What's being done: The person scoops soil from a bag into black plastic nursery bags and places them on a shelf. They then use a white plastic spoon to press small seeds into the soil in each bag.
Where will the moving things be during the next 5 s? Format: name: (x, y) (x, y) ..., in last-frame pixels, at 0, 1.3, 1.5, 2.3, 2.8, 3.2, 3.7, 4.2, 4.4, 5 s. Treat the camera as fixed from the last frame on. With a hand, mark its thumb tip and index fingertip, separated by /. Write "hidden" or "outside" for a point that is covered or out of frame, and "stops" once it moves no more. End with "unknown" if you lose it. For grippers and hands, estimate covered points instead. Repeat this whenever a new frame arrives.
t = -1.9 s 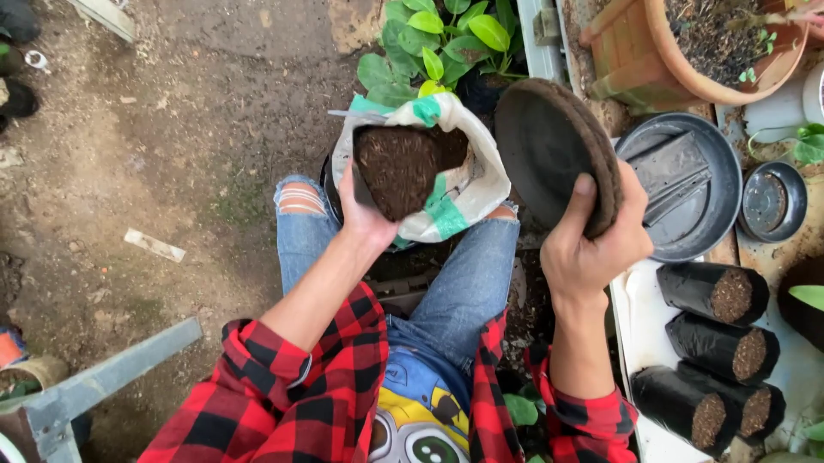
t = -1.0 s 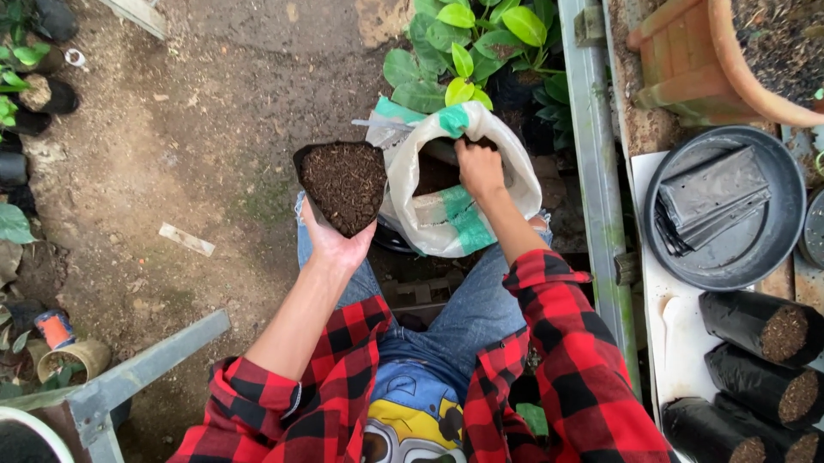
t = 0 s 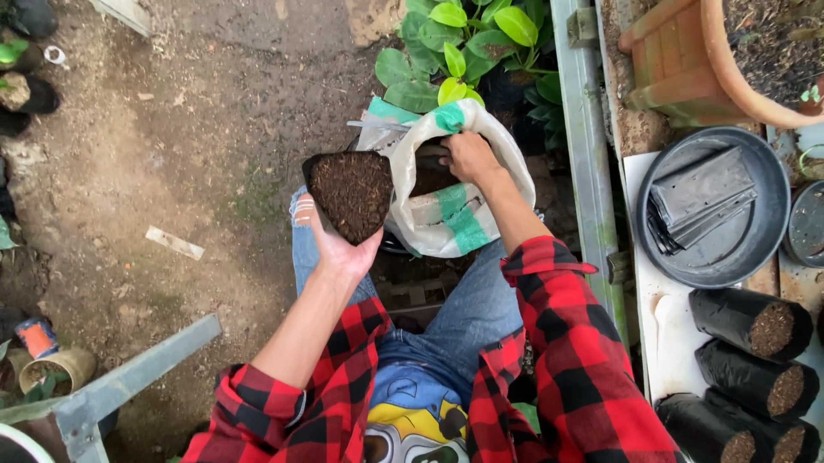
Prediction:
black nursery bag filled with soil: (349, 194) (439, 186) (440, 185) (453, 187) (453, 186) (453, 187) (450, 185) (439, 191) (439, 191) (427, 165)
dark round scooping saucer: (434, 154) (612, 188) (603, 209) (570, 204) (586, 204) (587, 204) (572, 203) (514, 208) (503, 205) (660, 175)
left hand: (320, 189)/(347, 180) (400, 172)/(433, 162) (407, 169)/(435, 169) (421, 168)/(446, 164) (417, 168)/(444, 165) (416, 168)/(440, 167) (415, 167)/(441, 163) (418, 168)/(442, 166) (417, 168)/(445, 159) (401, 153)/(425, 155)
right hand: (443, 160)/(444, 151) (641, 201)/(658, 172) (635, 228)/(662, 210) (598, 218)/(641, 190) (612, 221)/(661, 185) (615, 223)/(667, 191) (598, 226)/(648, 198) (548, 232)/(582, 204) (538, 228)/(568, 202) (685, 210)/(744, 193)

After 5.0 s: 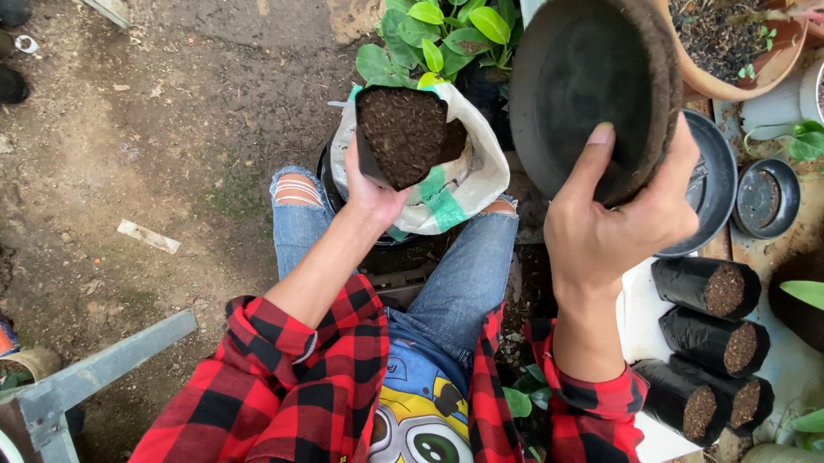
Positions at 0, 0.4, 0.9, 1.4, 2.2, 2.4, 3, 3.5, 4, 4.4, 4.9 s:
black nursery bag filled with soil: (400, 135) (390, 136) (378, 142) (374, 151) (377, 155) (370, 149) (396, 149) (410, 150) (422, 145) stops
dark round scooping saucer: (594, 98) (594, 128) (474, 137) (426, 138) (439, 133) (460, 130) (557, 114) (538, 120) (537, 121) (544, 119) (547, 102)
left hand: (376, 123)/(398, 125) (369, 123)/(396, 124) (359, 123)/(391, 122) (335, 129)/(371, 125) (336, 134)/(375, 129) (336, 132)/(374, 128) (359, 131)/(393, 125) (372, 134)/(401, 130) (380, 129)/(406, 126) (386, 125)/(412, 120) (382, 120)/(401, 118)
right hand: (615, 127)/(660, 106) (613, 150)/(649, 131) (505, 158)/(499, 130) (435, 141)/(427, 130) (447, 126)/(450, 124) (472, 122)/(474, 118) (581, 114)/(588, 90) (572, 129)/(600, 105) (569, 130)/(596, 97) (575, 130)/(606, 95) (575, 118)/(610, 85)

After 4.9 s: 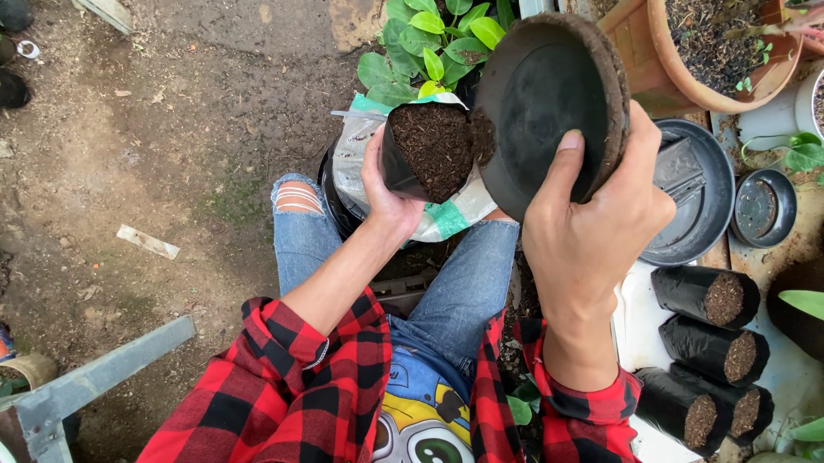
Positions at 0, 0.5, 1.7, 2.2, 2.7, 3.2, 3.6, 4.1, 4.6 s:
black nursery bag filled with soil: (427, 152) (429, 151) (385, 150) (380, 147) (375, 158) (377, 168) (377, 166) (393, 157) (417, 152)
dark round scooping saucer: (550, 118) (521, 103) (620, 138) (475, 144) (429, 159) (423, 146) (450, 143) (511, 141) (554, 121)
left hand: (383, 130)/(402, 128) (384, 130)/(408, 130) (360, 132)/(389, 132) (347, 129)/(378, 129) (328, 130)/(359, 127) (330, 139)/(361, 137) (338, 138)/(370, 137) (363, 131)/(394, 134) (382, 135)/(408, 136)
right hand: (578, 134)/(613, 104) (550, 124)/(587, 89) (649, 154)/(678, 143) (508, 165)/(500, 137) (442, 158)/(434, 152) (434, 155)/(423, 153) (464, 137)/(464, 132) (517, 140)/(526, 138) (588, 128)/(612, 100)

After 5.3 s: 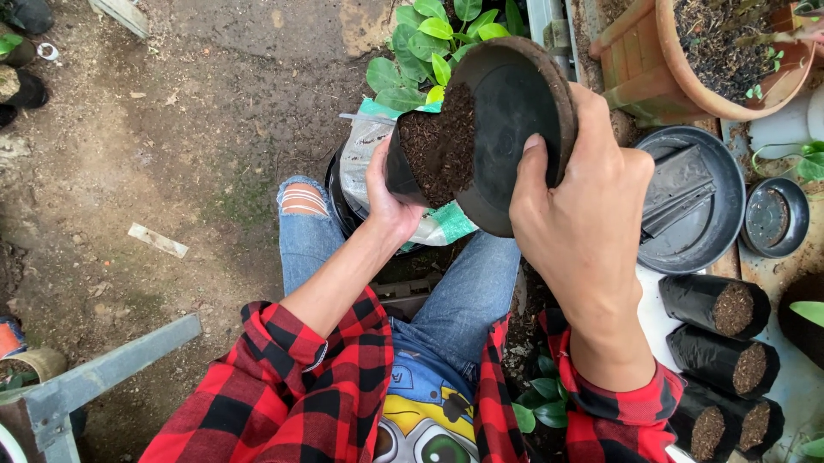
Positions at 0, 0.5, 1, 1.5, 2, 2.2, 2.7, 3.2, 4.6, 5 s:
black nursery bag filled with soil: (426, 158) (428, 161) (440, 155) (442, 158) (438, 146) (438, 143) (435, 140) (424, 146) (629, 288) (684, 317)
dark round scooping saucer: (510, 135) (505, 133) (524, 117) (523, 121) (528, 148) (534, 150) (611, 133) (490, 140) (489, 165) (489, 165)
left hand: (392, 138)/(411, 137) (401, 139)/(421, 136) (416, 132)/(434, 136) (420, 133)/(439, 134) (415, 129)/(430, 133) (412, 124)/(431, 126) (401, 119)/(427, 120) (392, 125)/(406, 135) (616, 250)/(602, 268) (701, 305)/(676, 275)
right hand: (540, 138)/(559, 94) (536, 137)/(558, 87) (552, 124)/(578, 72) (550, 128)/(584, 79) (558, 158)/(583, 111) (563, 163)/(597, 113) (644, 149)/(676, 117) (519, 157)/(514, 128) (604, 295)/(689, 288) (644, 314)/(721, 319)

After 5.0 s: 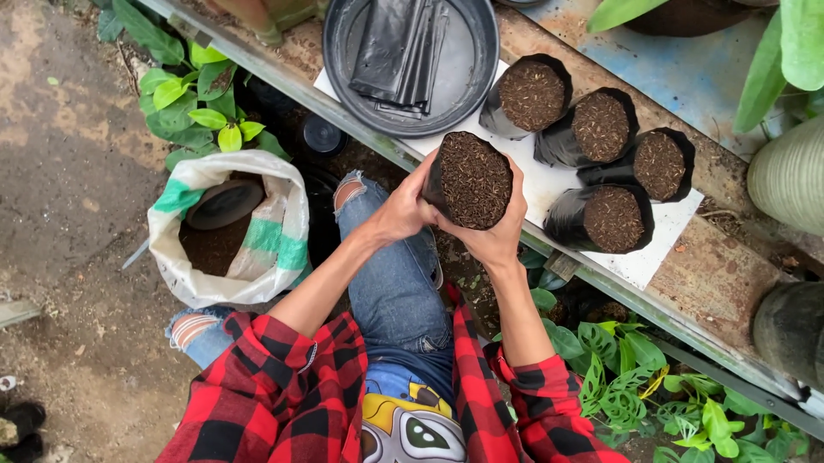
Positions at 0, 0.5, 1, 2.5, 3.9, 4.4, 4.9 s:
black nursery bag filled with soil: (469, 180) (453, 183) (409, 167) (481, 180) (497, 171) stops
white plastic spoon: (495, 166) (495, 166) (481, 178) (406, 102) stops
left hand: (441, 178)/(448, 138) (467, 235)/(453, 139) (422, 218)/(403, 155) (488, 223)/(474, 139) (497, 214)/(488, 137) (480, 170)/(472, 111) (477, 162)/(480, 113)
right hand: (439, 209)/(501, 149) (422, 227)/(490, 140) (486, 192)/(496, 170) (463, 205)/(508, 160) (472, 195)/(525, 157) stops

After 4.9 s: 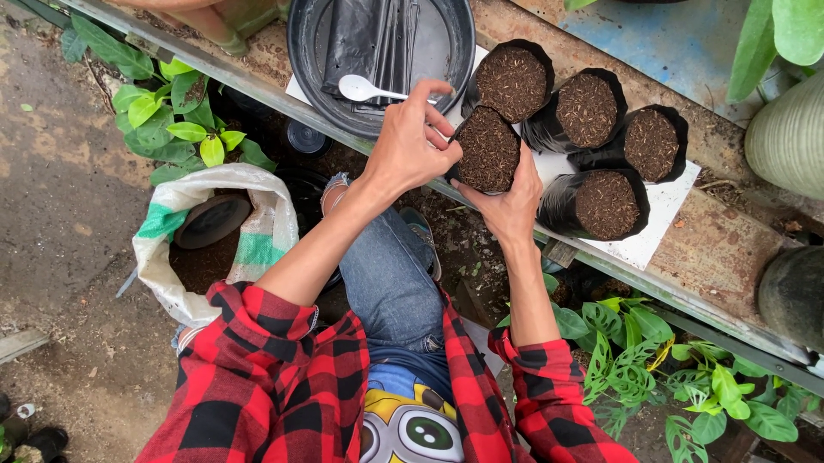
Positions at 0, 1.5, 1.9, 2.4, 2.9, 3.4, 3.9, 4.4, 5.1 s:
black nursery bag filled with soil: (485, 150) (486, 151) (485, 150) (487, 152) (485, 151) (482, 153) (487, 164) stops
left hand: (456, 147)/(454, 94) (455, 149)/(455, 86) (453, 145)/(441, 65) (454, 146)/(441, 66) (453, 145)/(438, 163) (442, 148)/(422, 160) (440, 150)/(415, 170) (441, 150)/(413, 173) (443, 152)/(421, 181)
right hand: (456, 180)/(513, 132) (456, 184)/(512, 134) (461, 189)/(519, 137) (532, 162)/(527, 174) (529, 161)/(531, 177) (532, 166)/(540, 189) (549, 180)/(556, 213) (553, 187)/(560, 215) (550, 188)/(564, 217)

